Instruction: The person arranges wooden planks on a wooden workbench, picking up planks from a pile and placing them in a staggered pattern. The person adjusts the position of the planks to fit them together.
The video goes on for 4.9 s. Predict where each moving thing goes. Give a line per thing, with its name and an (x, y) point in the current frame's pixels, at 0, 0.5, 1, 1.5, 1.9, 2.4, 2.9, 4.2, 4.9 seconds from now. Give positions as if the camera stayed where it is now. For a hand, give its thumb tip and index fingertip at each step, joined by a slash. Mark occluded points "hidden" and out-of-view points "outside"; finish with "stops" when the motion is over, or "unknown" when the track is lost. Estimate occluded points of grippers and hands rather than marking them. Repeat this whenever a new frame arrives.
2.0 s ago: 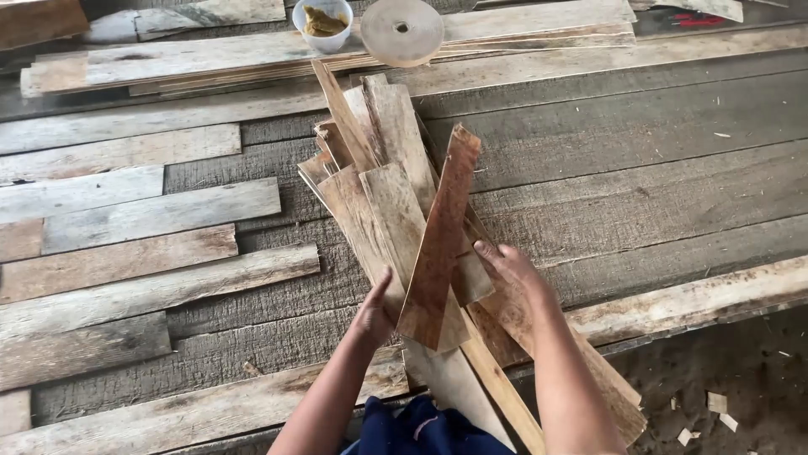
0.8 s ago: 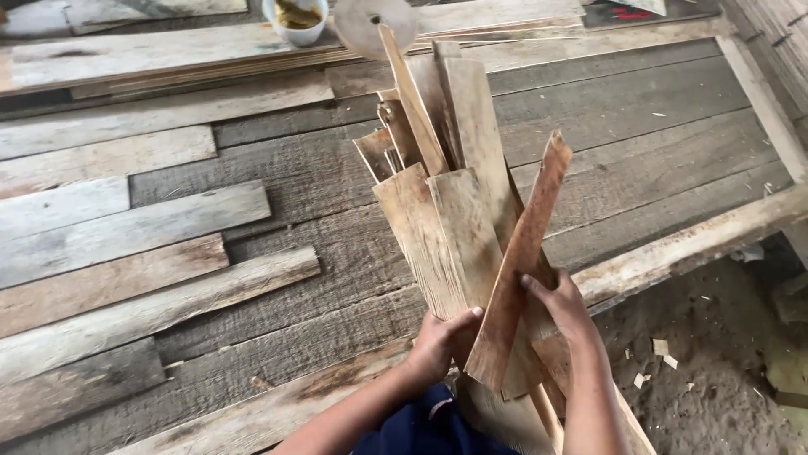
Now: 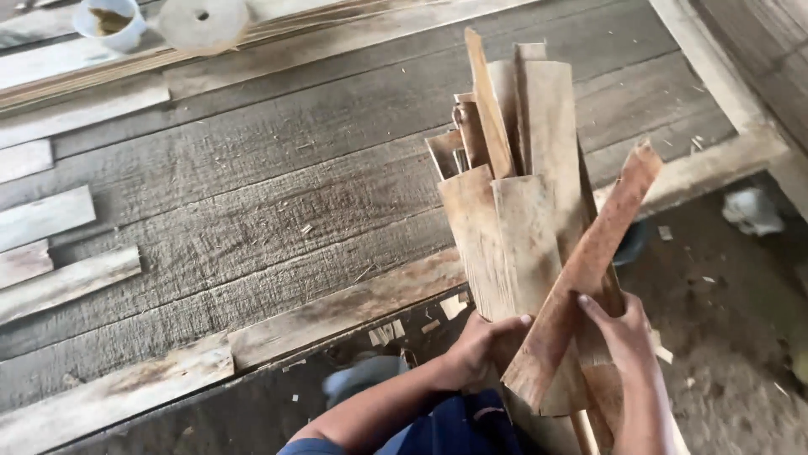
pile of thin wooden planks: (537, 259) (569, 170) (603, 144) (613, 128) (612, 129) (615, 134) (606, 129) (610, 126) (604, 130)
reddish-brown tapered plank: (583, 276) (627, 128) (654, 70) (687, 27) (666, 26) stops
bunch of short wooden planks: hidden hidden hidden hidden (539, 171) (525, 194) (514, 204) (510, 180) (495, 206)
long pale plank: hidden hidden hidden hidden hidden hidden (610, 116) (634, 145) (634, 145)
left hand: (531, 320)/(534, 300) (569, 203)/(567, 194) (571, 164)/(543, 165) (564, 159)/(554, 158) (526, 161)/(518, 159) (505, 177)/(500, 179) (498, 194)/(493, 195) (496, 187)/(509, 192) (494, 204)/(488, 205)
right hand: (581, 296)/(603, 292) (608, 192)/(631, 196) (635, 119)/(661, 114) (596, 177)/(585, 143) (591, 179)/(596, 140) (586, 194)/(592, 173) (649, 151)/(646, 146) (568, 219)/(573, 173) (562, 200)/(575, 164)

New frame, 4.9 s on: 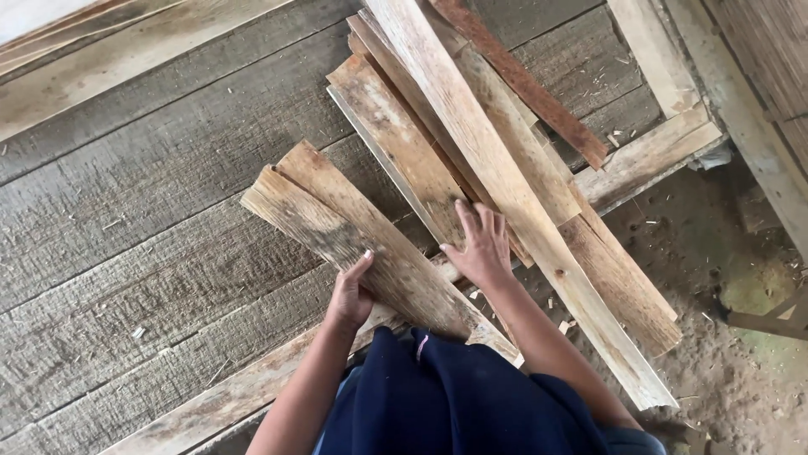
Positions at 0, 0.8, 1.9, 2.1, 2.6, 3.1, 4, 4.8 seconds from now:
pile of thin wooden planks: (486, 164) (488, 164) (517, 158) (511, 149) (506, 142) (511, 134) (522, 109) (530, 102)
bunch of short wooden planks: (376, 253) (370, 249) (376, 249) (373, 246) (387, 227) (406, 221) (404, 221) (407, 227)
long pale plank: (511, 196) (511, 196) (511, 196) (537, 248) (592, 174) (648, 141) stops
left hand: (372, 255)/(370, 248) (378, 251)/(376, 246) (378, 256)/(372, 246) (377, 254)/(371, 244) (391, 243)/(392, 235) (413, 234)/(405, 230) (415, 235)/(402, 230) (408, 222)/(411, 218)
right hand: (445, 248)/(457, 205) (455, 263)/(467, 227) (480, 234)/(494, 201) (484, 224)/(493, 178) (563, 174)/(595, 122) (533, 176)/(540, 134) (507, 183)/(506, 177) (507, 225)/(497, 196)

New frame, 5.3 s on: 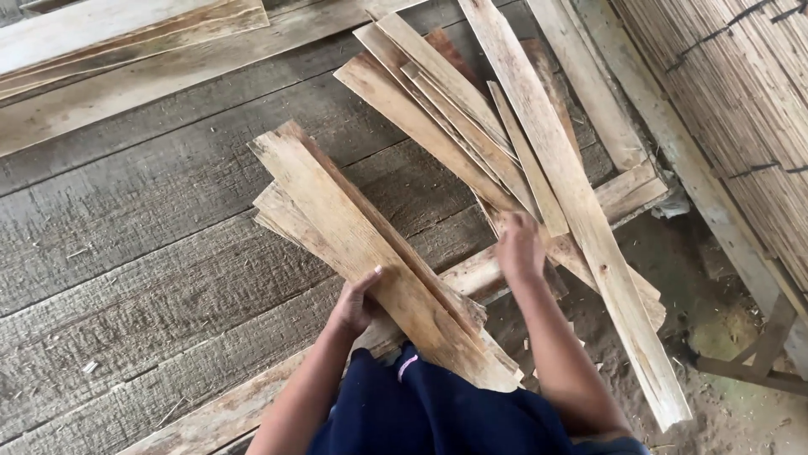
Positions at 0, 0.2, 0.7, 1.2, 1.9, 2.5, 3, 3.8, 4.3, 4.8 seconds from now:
pile of thin wooden planks: (492, 152) (494, 147) (532, 116) (531, 113) (511, 97) stops
long brown plank: (499, 192) (495, 190) (547, 162) (536, 172) (524, 185) (522, 191) (506, 204) (497, 193) stops
short pale plank: hidden hidden hidden hidden hidden hidden hidden (552, 77) (371, 261) (372, 263)
left hand: (383, 272)/(373, 265) (381, 274)/(371, 265) (381, 273)/(371, 265) (382, 270)/(369, 263) (381, 268)/(370, 262) (369, 262)/(384, 264) (371, 262)/(384, 272) (369, 264)/(382, 266) (354, 263)/(377, 263) (363, 264)/(373, 263)
right hand: (503, 235)/(502, 221) (487, 236)/(511, 198) (559, 184)/(556, 167) (516, 199)/(518, 181) (515, 201)/(539, 184) (509, 210)/(535, 195) (493, 205)/(491, 200) (584, 164)/(588, 155) (463, 247)/(457, 246) (532, 143)/(531, 139)

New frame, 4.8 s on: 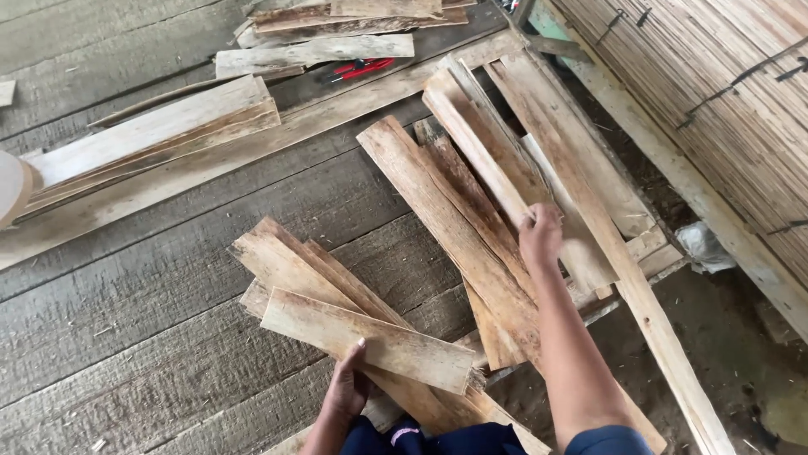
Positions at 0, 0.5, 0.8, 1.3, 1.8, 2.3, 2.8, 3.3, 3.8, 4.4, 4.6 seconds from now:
bunch of short wooden planks: (372, 335) (369, 332) (371, 331) (376, 327) (366, 333) (267, 375) (104, 450) outside outside outside outside
short pale plank: (372, 341) (365, 341) (367, 342) (367, 340) (362, 349) (235, 425) outside hidden hidden hidden hidden
orange plank with dark stain: hidden (485, 152) (477, 147) (473, 148) (366, 299) (268, 308) (87, 436) outside outside outside outside
pale plank with orange end: hidden hidden hidden hidden hidden hidden hidden outside outside (60, 346) (47, 337)
left hand: (362, 344)/(374, 341) (359, 343)/(366, 338) (358, 345)/(369, 340) (361, 341)/(368, 340) (356, 348)/(361, 341) (222, 434)/(243, 404) outside outside outside outside outside
right hand: (529, 219)/(527, 216) (522, 228)/(525, 217) (508, 218)/(540, 182) (521, 226)/(542, 206) (439, 329)/(440, 304) (336, 350)/(334, 311) outside outside (45, 419)/(48, 422) (77, 369)/(60, 332) (69, 362)/(46, 325)

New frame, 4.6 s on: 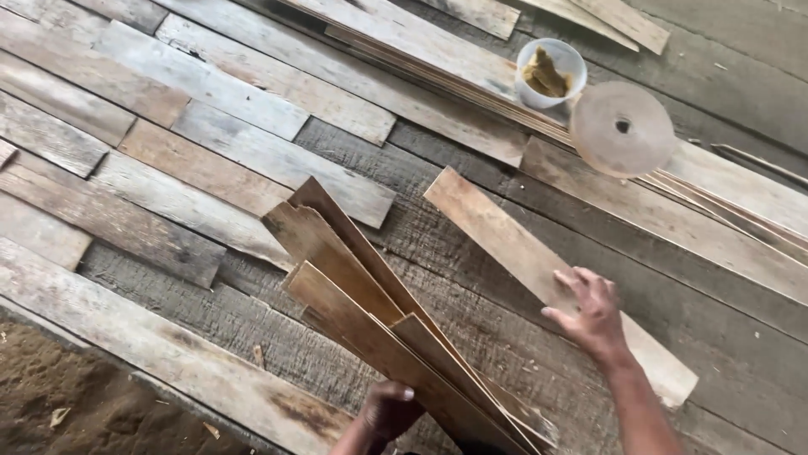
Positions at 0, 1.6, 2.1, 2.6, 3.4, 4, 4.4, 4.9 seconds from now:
bunch of short wooden planks: (398, 329) (399, 306) (412, 297) (542, 325) (547, 341) stops
orange plank with dark stain: (398, 360) (379, 324) (395, 316) (545, 339) (571, 352) (571, 352) (571, 352) (605, 419)
pale plank with orange end: (558, 284) (512, 189) (518, 184) (526, 190) (528, 192) (516, 187) (522, 191) (522, 191)
left hand: (408, 395)/(437, 369) (368, 307)/(374, 306) (423, 299)/(425, 303) (555, 340)/(559, 356) (479, 201)/(476, 175) (479, 209)/(478, 184) (469, 218)/(472, 197) (483, 302)/(478, 282)
right hand: (546, 314)/(559, 271) (516, 225)/(520, 186) (516, 221)/(524, 183) (562, 335)/(558, 286) (589, 255)/(614, 230) (592, 254)/(611, 233) (599, 291)/(613, 269) (584, 429)/(602, 382)

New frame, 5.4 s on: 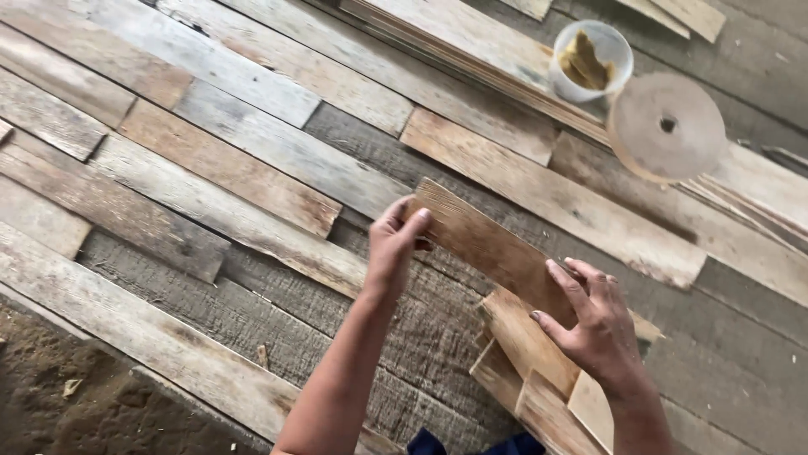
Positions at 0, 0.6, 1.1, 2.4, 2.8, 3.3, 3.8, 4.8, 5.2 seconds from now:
bunch of short wooden planks: (555, 385) (555, 385) (596, 432) (516, 340) stops
orange plank with dark stain: (524, 265) (601, 328) (615, 349) stops
brown striped-grain plank: (562, 423) (562, 423) outside (483, 343) (425, 181) (398, 150) (394, 153) (409, 158) (409, 158)
left hand: (429, 215)/(421, 196) (474, 314)/(472, 293) (490, 352)/(485, 327) (414, 292)/(406, 267) (356, 184)/(331, 154) (373, 150)/(360, 124) (376, 159)/(362, 130) stops
right hand: (540, 318)/(554, 265) (617, 393)/(653, 344) outside/(585, 437) (546, 400)/(568, 361) (485, 242)/(495, 206) (462, 227)/(472, 185) (461, 224)/(463, 191) (491, 240)/(504, 218) (490, 241)/(503, 220)

